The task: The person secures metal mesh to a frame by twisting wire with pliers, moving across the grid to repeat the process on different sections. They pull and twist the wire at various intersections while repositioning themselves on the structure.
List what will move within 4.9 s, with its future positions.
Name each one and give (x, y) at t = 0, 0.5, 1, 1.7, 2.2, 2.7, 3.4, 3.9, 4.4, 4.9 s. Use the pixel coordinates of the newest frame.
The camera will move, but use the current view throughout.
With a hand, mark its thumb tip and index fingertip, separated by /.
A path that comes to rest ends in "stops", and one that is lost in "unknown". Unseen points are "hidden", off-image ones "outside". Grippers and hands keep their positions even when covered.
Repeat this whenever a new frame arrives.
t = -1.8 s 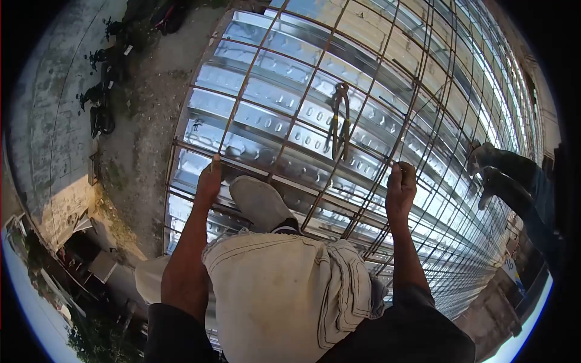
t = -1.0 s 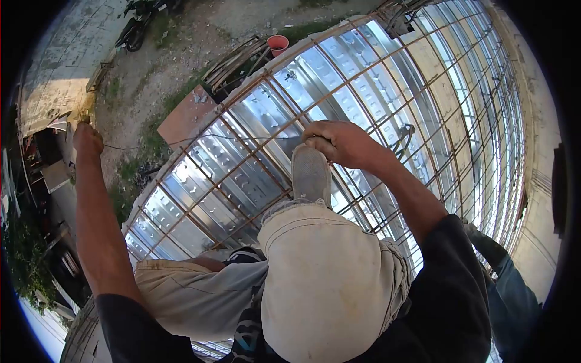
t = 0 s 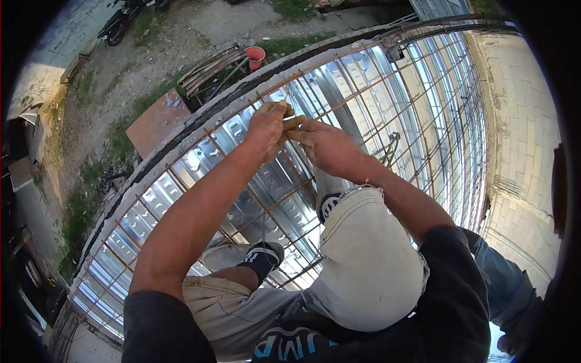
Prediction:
thin tie wire: (281, 136) (281, 138) (366, 141) (323, 116) (322, 116) (318, 115) (326, 118) (334, 109) (332, 113) (332, 99)
left hand: (285, 103)/(291, 109) (288, 121)/(289, 121) (366, 135)/(367, 145) (311, 117)/(305, 121) (321, 115)/(315, 125) (317, 109)/(312, 116) (312, 110)/(308, 110) (334, 108)/(326, 106) (329, 114)/(332, 111) (330, 116)/(330, 102)
right hand: (307, 146)/(292, 140) (292, 149)/(283, 149) (378, 115)/(364, 113) (340, 123)/(339, 124) (334, 122)/(326, 120) (325, 119)/(320, 120) (343, 125)/(340, 127) (340, 118)/(335, 117) (341, 120)/(339, 120) (337, 98)/(338, 93)

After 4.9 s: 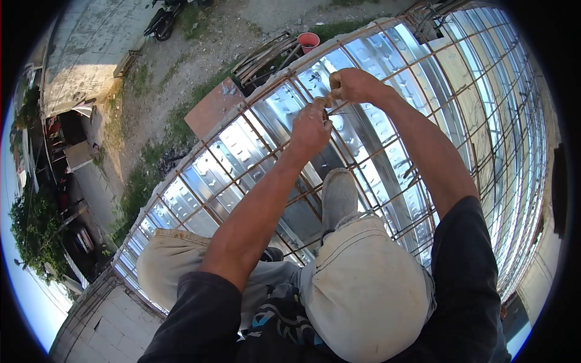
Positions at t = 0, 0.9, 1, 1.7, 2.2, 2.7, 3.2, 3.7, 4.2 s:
metal tying pliers: (424, 156) (424, 156) (424, 156) (427, 151) (423, 155) (440, 161) (376, 112) (368, 113) (374, 105)
thin tie wire: (329, 100) (329, 115) (330, 116) (343, 110) (320, 122) (327, 130) (327, 127) (328, 130) (338, 131)
left hand: (327, 120)/(326, 104) (328, 119)/(323, 114) (329, 117)/(323, 114) (328, 120)/(331, 119) (321, 123)/(319, 126) (325, 137)/(330, 134) (333, 144)/(335, 133) (337, 148)/(336, 133) (352, 154)/(361, 154)
right hand: (334, 97)/(339, 91) (349, 138)/(344, 128) (341, 141)/(337, 128) (403, 161)/(408, 156) (412, 162)/(419, 163) (420, 165)/(423, 162) (371, 144)/(366, 131) (364, 137)/(354, 126) (373, 121)/(381, 110)

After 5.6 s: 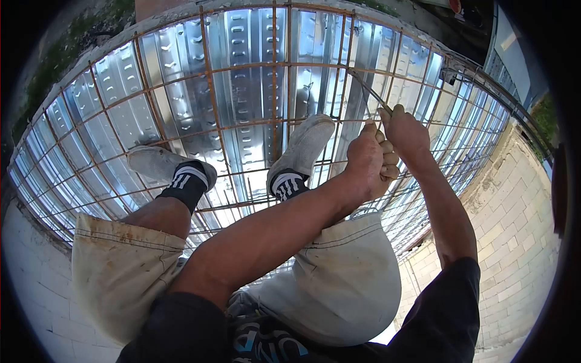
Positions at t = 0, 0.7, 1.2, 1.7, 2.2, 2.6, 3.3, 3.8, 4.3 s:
metal tying pliers: (372, 93) (378, 97) (370, 104) (365, 110) (376, 93) (376, 92) (380, 107) (379, 107) (377, 100)
left hand: (372, 124)/(377, 144) (345, 174)/(354, 181) (185, 238)/(196, 228) (242, 268)/(246, 263) (247, 282)/(251, 278) (287, 274)/(291, 270) (375, 76)/(371, 87) (374, 79)/(376, 83) (371, 76)/(374, 82)
right hand: (383, 114)/(397, 119) (382, 121)/(401, 106) (382, 102)/(365, 125) (358, 126)/(367, 135) (394, 114)/(402, 86) (384, 114)/(397, 99) (392, 105)/(371, 120) (377, 130)/(375, 125) (382, 124)/(392, 104)

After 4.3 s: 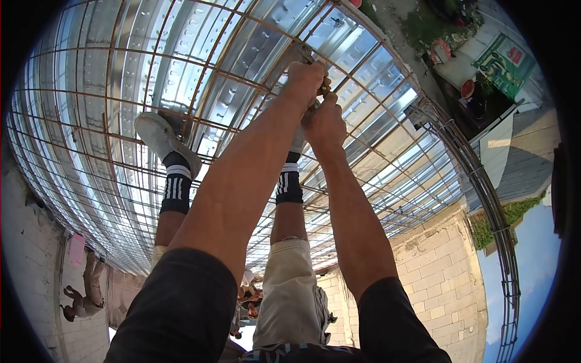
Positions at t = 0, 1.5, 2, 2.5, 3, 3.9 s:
metal tying pliers: (318, 86) (292, 79) (299, 78) (331, 93) (387, 126) (376, 143)
left hand: (324, 61)/(324, 69) (300, 56)/(283, 56) (285, 51)/(279, 53) (301, 63)/(306, 69) (293, 55)/(302, 63) (291, 40)/(278, 40)
right hand: (310, 110)/(333, 98) (304, 90)/(274, 92) (294, 88)/(288, 96) (320, 100)/(318, 98) (369, 126)/(370, 127) (360, 142)/(353, 146)

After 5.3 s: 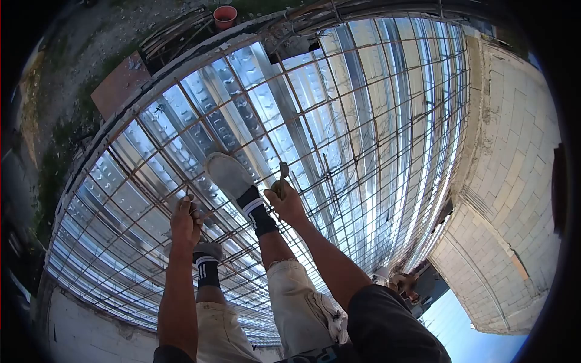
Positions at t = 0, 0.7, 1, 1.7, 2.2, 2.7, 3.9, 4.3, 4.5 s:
metal tying pliers: (281, 181) (195, 243) (200, 254) (228, 234) (217, 254) (216, 261) (187, 218) (194, 215) (192, 219)
left hand: (185, 197)/(191, 196) (159, 249)/(165, 244) (177, 256)/(180, 252) (168, 245)/(182, 239) (173, 265)/(184, 260) (194, 269)/(202, 265) (190, 237)/(193, 231) (197, 239)/(188, 237) (192, 238)/(185, 238)
right hand: (265, 191)/(271, 192) (201, 264)/(206, 253) (212, 272)/(214, 260) (234, 260)/(237, 254) (230, 278)/(227, 275) (221, 276)/(224, 274) (193, 217)/(186, 212) (200, 219)/(195, 211) (198, 220)/(192, 212)

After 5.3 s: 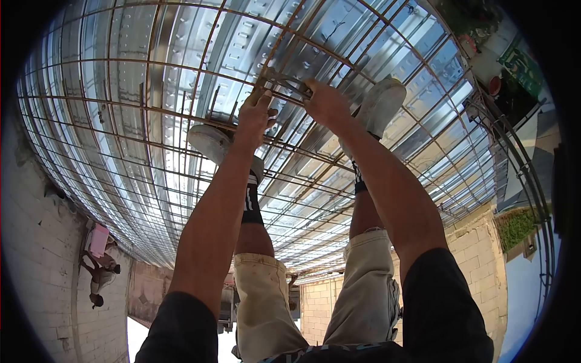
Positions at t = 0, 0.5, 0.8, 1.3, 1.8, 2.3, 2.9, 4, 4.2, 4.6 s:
metal tying pliers: (293, 86) (330, 84) (324, 85) (320, 89) (284, 88) (282, 86) (278, 80) (295, 82) (301, 96) (298, 96)
thin tie wire: (268, 86) (289, 91) (289, 90) (288, 91) (258, 95) (259, 93) (258, 88) (275, 90) (274, 96) (273, 97)
left hand: (269, 94)/(267, 92) (284, 92)/(289, 98) (286, 89)/(290, 101) (286, 92)/(287, 100) (256, 99)/(264, 98) (255, 92)/(259, 91) (262, 94)/(264, 94) (261, 99)/(259, 96) stops
right hand: (310, 100)/(308, 85) (329, 99)/(333, 90) (329, 102)/(332, 94) (328, 103)/(331, 94) (311, 91)/(301, 81) (303, 90)/(294, 77) (298, 87)/(295, 78) (294, 93)/(296, 94) (286, 102)/(286, 103) (282, 105)/(282, 107)

